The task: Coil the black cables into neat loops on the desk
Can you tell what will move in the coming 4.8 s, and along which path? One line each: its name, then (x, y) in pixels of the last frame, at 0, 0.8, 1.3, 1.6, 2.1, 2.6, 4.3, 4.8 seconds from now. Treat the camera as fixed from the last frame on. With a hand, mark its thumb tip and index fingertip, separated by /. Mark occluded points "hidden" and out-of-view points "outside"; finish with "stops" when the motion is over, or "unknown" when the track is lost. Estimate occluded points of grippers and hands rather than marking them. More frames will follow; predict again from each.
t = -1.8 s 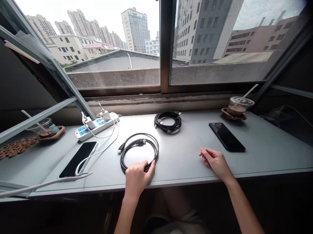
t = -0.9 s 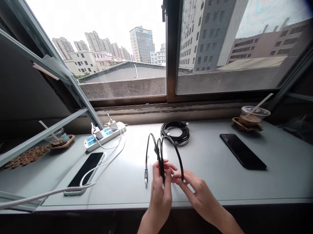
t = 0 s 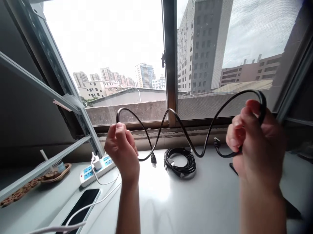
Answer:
black cable: (183, 127) (167, 139) (168, 130) (172, 122) (185, 127) (182, 140) (175, 118) (170, 129)
left hand: (121, 125)/(127, 141) (132, 123)/(135, 135) (152, 127)/(161, 144) (162, 129)/(168, 145) (185, 143)/(185, 140) (168, 138)/(161, 120) (170, 123)/(169, 131) unknown
right hand: (242, 108)/(242, 108) (188, 122)/(182, 120) (175, 125)/(170, 118) (186, 126)/(180, 116) (178, 129)/(170, 122) (184, 137)/(172, 132) (191, 118)/(186, 113) (182, 119)/(184, 107)

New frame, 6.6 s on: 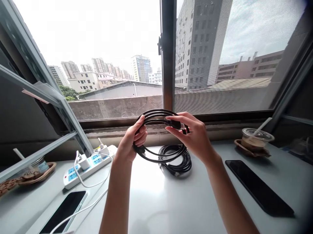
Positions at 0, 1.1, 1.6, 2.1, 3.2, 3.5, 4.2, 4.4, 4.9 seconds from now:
black cable: (160, 135) (169, 151) (184, 163) (179, 152) (177, 155) stops
left hand: (145, 116)/(137, 134) (164, 123)/(158, 140) (170, 132)/(167, 151) (173, 147)/(170, 145) unknown
right hand: (167, 128)/(166, 118) (182, 122)/(180, 119) (188, 129)/(186, 116) (184, 135)/(181, 133) (181, 148)/(178, 142) (181, 146)/(180, 142) (194, 147)/(195, 149) (192, 149)/(194, 150) (192, 150)/(194, 151)

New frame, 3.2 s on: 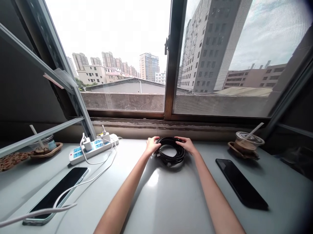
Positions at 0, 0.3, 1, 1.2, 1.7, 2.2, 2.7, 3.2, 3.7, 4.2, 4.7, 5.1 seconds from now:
right hand: (175, 142)/(174, 138) (176, 141)/(176, 138) (188, 144)/(189, 146) (186, 146)/(188, 147) (186, 146)/(188, 148) (186, 146)/(188, 147) (186, 145)/(188, 146) (187, 147)/(189, 147) (187, 146)/(189, 147) stops

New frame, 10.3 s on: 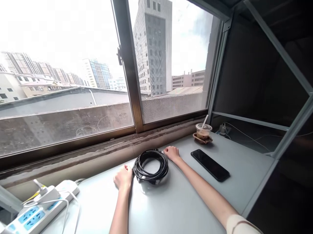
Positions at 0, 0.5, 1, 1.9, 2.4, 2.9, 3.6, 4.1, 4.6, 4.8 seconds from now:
right hand: (164, 152)/(167, 151) (164, 151)/(166, 151) (164, 151)/(166, 151) (165, 151)/(167, 157) (165, 152)/(167, 157) (165, 152)/(167, 158) (165, 151)/(167, 151) (164, 152)/(167, 151) stops

